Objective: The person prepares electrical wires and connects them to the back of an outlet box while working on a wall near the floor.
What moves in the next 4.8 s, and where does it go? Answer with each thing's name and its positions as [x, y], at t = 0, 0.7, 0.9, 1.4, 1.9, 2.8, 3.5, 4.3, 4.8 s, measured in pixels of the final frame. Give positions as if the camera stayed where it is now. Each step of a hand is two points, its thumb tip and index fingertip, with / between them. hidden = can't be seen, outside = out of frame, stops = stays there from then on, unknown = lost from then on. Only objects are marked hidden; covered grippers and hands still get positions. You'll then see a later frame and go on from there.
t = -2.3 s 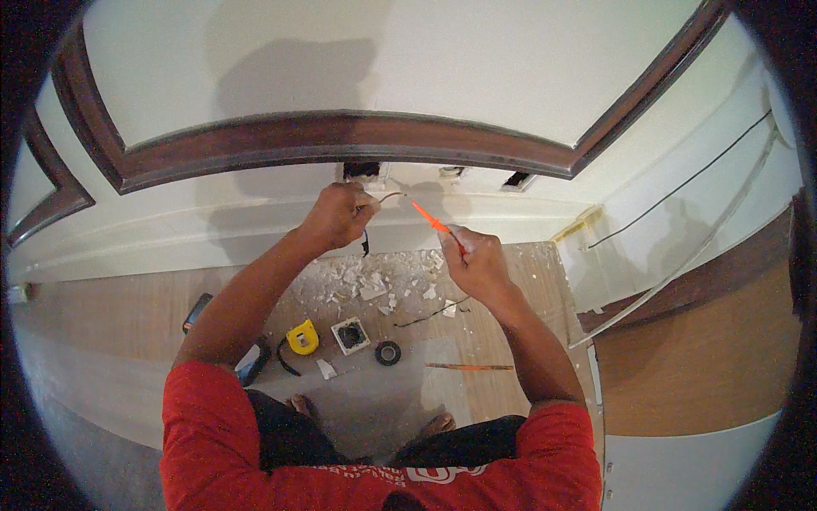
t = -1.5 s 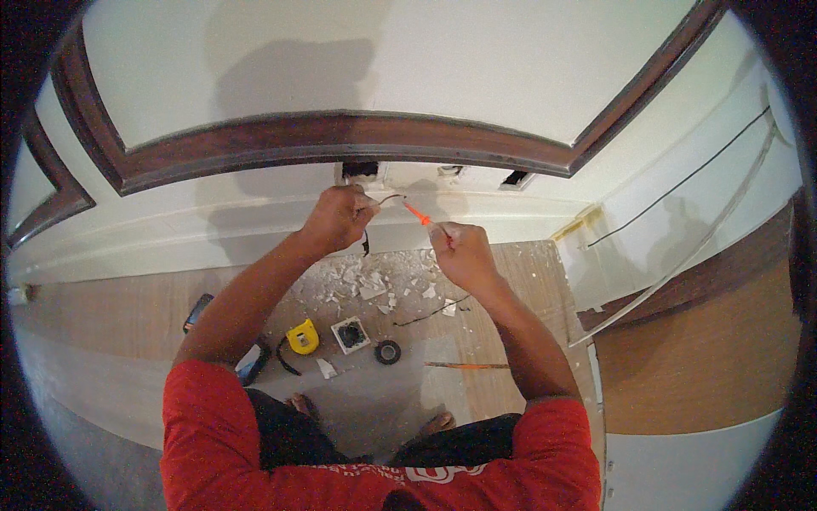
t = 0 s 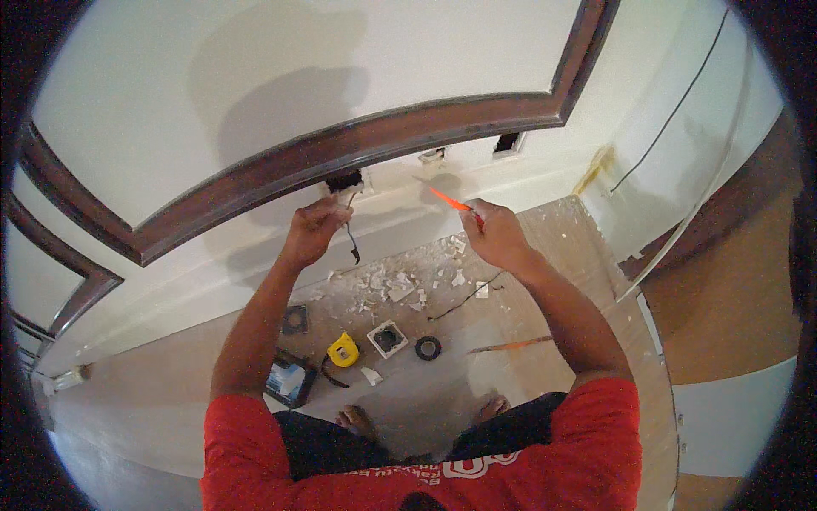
orange tester screwdriver: [454, 204] [517, 280] [520, 276] [521, 273] [528, 272] stops
electrical cable with brown and blue wires: [346, 211] [353, 239] [354, 239] [329, 210] [339, 223] [339, 216] [343, 214] stops
left hand: [344, 217]/[349, 213] [352, 243]/[358, 239] [356, 243]/[360, 238] [325, 210]/[332, 208] [343, 230]/[345, 222] [328, 219]/[338, 217] [342, 211]/[336, 204] [347, 216]/[345, 206] [375, 353]/[361, 325]
right hand: [466, 219]/[470, 214] [527, 280]/[527, 275] [528, 272]/[530, 268] [536, 274]/[537, 264] [546, 269]/[551, 263] [575, 269]/[579, 266] [566, 261]/[571, 254] [559, 256]/[564, 252] [521, 259]/[526, 257]

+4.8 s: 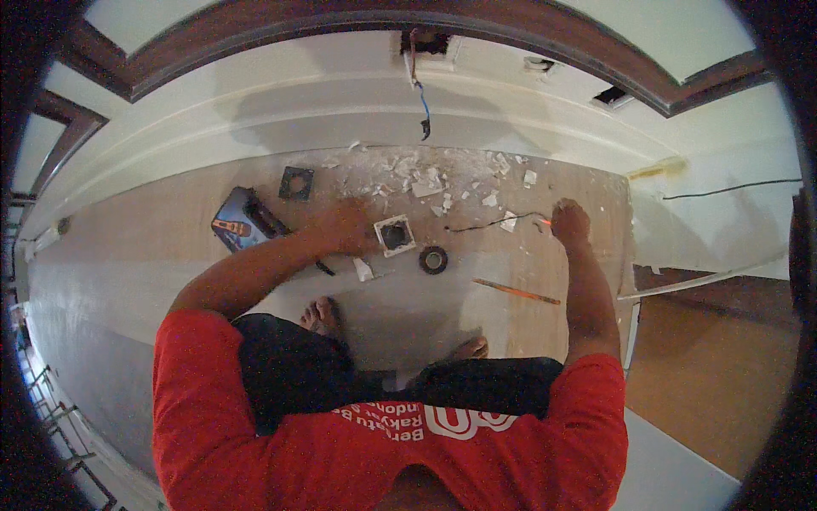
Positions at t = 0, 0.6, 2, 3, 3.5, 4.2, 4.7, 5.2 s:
white socket with dark terminal block: [394, 235] [394, 235] [333, 153] [231, 129] [233, 109] [282, 114] [306, 103] [311, 111]
electrical cable with brown and blue wires: [416, 82] [416, 82] [416, 82] [416, 82] [418, 80] [397, 79] [399, 85] [380, 82]
left hand: [375, 248]/[368, 211] [387, 258]/[395, 216] [289, 273]/[399, 67] [164, 123]/[243, 65] [182, 105]/[234, 68] [246, 97]/[290, 90] [274, 89]/[317, 83] [287, 107]/[318, 96]
right hand: [556, 209]/[560, 210] [584, 244]/[587, 238] [484, 207]/[471, 157] [451, 136]/[457, 109] [442, 64]/[442, 61] [387, 89]/[390, 76] [388, 84]/[388, 84] [377, 82]/[389, 84]

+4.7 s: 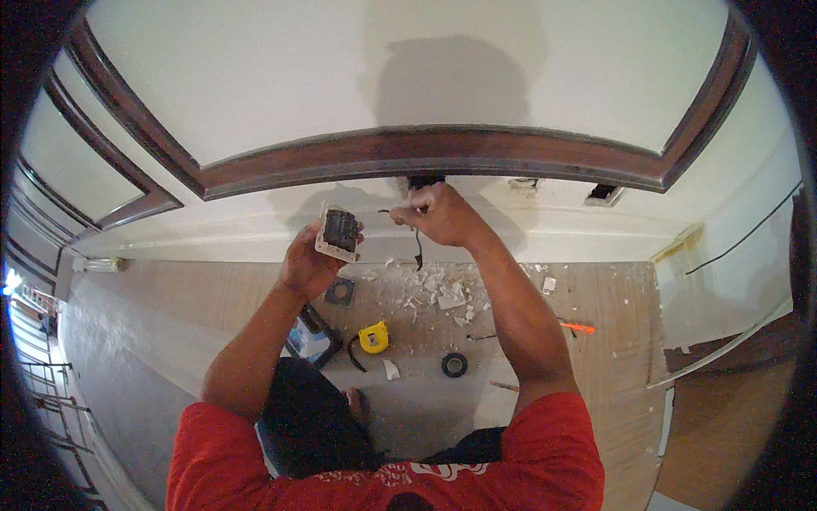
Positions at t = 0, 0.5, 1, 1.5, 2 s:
electrical cable with brown and blue wires: [410, 217] [395, 215] [383, 221] stops
left hand: [313, 220]/[347, 216] [323, 235]/[348, 225] [324, 233]/[357, 226] [331, 233]/[360, 228] [342, 236]/[345, 216]

